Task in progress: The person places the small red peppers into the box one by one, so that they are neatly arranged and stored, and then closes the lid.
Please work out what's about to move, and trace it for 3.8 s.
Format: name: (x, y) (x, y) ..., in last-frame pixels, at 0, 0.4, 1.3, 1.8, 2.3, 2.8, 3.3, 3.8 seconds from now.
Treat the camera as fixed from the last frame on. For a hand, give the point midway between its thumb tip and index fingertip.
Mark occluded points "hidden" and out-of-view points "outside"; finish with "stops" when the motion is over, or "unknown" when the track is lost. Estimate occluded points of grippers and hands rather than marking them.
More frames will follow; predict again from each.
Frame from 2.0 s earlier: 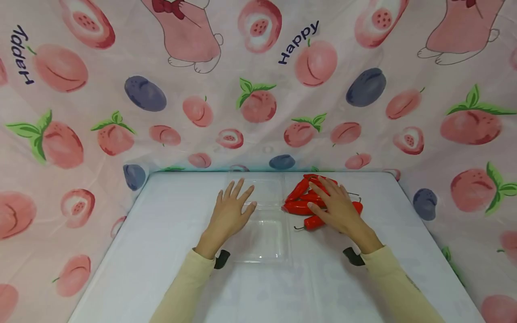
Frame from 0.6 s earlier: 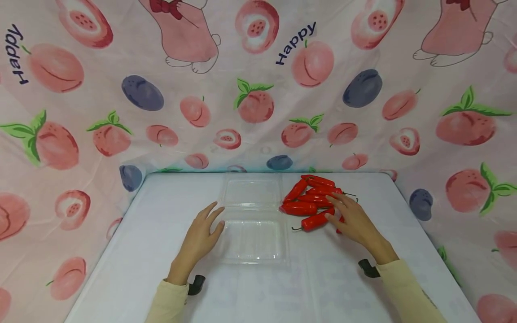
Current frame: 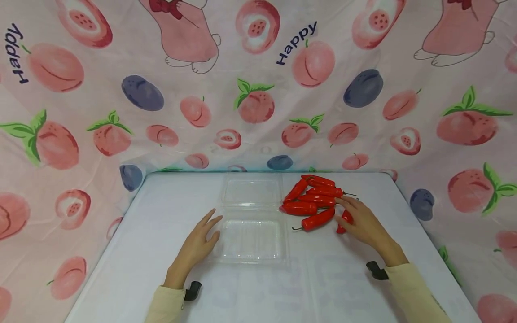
right hand: (338, 210) (347, 211) (349, 219) (346, 220) (347, 224) (349, 225) (346, 221) (335, 218)

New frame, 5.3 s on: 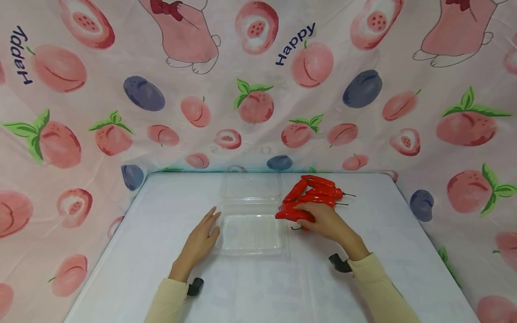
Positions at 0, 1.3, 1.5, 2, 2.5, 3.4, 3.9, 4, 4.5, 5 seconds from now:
red pepper with straight stem: (296, 215) (265, 224) (258, 225) (250, 231) (245, 233) (244, 243) stops
right hand: (298, 217) (267, 225) (263, 226) (253, 232) (247, 234) (246, 242) (245, 242) (245, 240) (248, 236) (255, 232)

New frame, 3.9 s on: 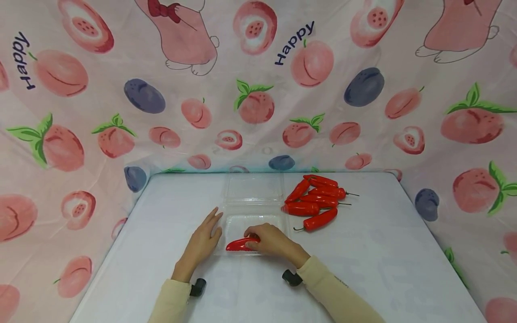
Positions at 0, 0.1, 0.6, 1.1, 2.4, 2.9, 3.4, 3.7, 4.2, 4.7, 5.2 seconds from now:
right hand: (247, 243) (247, 241) (249, 237) (256, 233) (292, 222) (303, 222) (308, 223) stops

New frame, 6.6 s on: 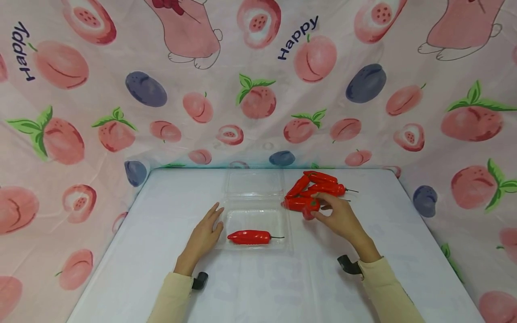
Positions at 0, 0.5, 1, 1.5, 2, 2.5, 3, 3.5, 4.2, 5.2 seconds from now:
red pepper with curved stem: (311, 208) (308, 206) (303, 203) (291, 204) (281, 208) (272, 212) (264, 215) (258, 217) (258, 220) (261, 222)
right hand: (313, 206) (313, 202) (309, 199) (298, 200) (288, 201) (280, 206) (272, 210) (266, 212) (264, 215) (272, 221)

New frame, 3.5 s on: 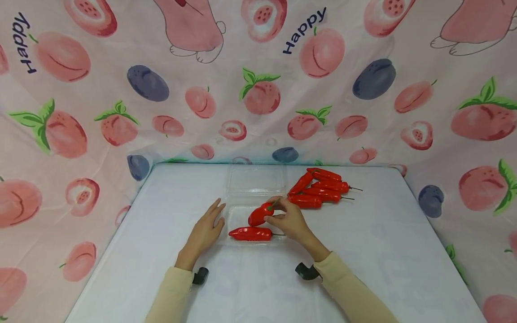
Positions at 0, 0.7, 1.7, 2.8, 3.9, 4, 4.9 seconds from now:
red pepper with curved stem: (260, 214) (260, 217) (263, 220) (253, 222) (257, 216) stops
right hand: (268, 210) (266, 213) (274, 219) (267, 224) (276, 208) (278, 207) (301, 201)

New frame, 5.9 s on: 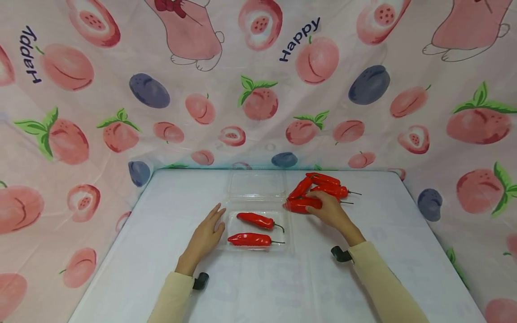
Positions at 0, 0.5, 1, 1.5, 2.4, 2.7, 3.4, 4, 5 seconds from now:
plump red pepper: (304, 205) (303, 205) (302, 206) (302, 208) (305, 208) (309, 205) (310, 204) (303, 204) (284, 210)
right hand: (308, 202) (306, 204) (305, 206) (304, 207) (308, 208) (313, 206) (314, 204) (306, 203) (287, 209)

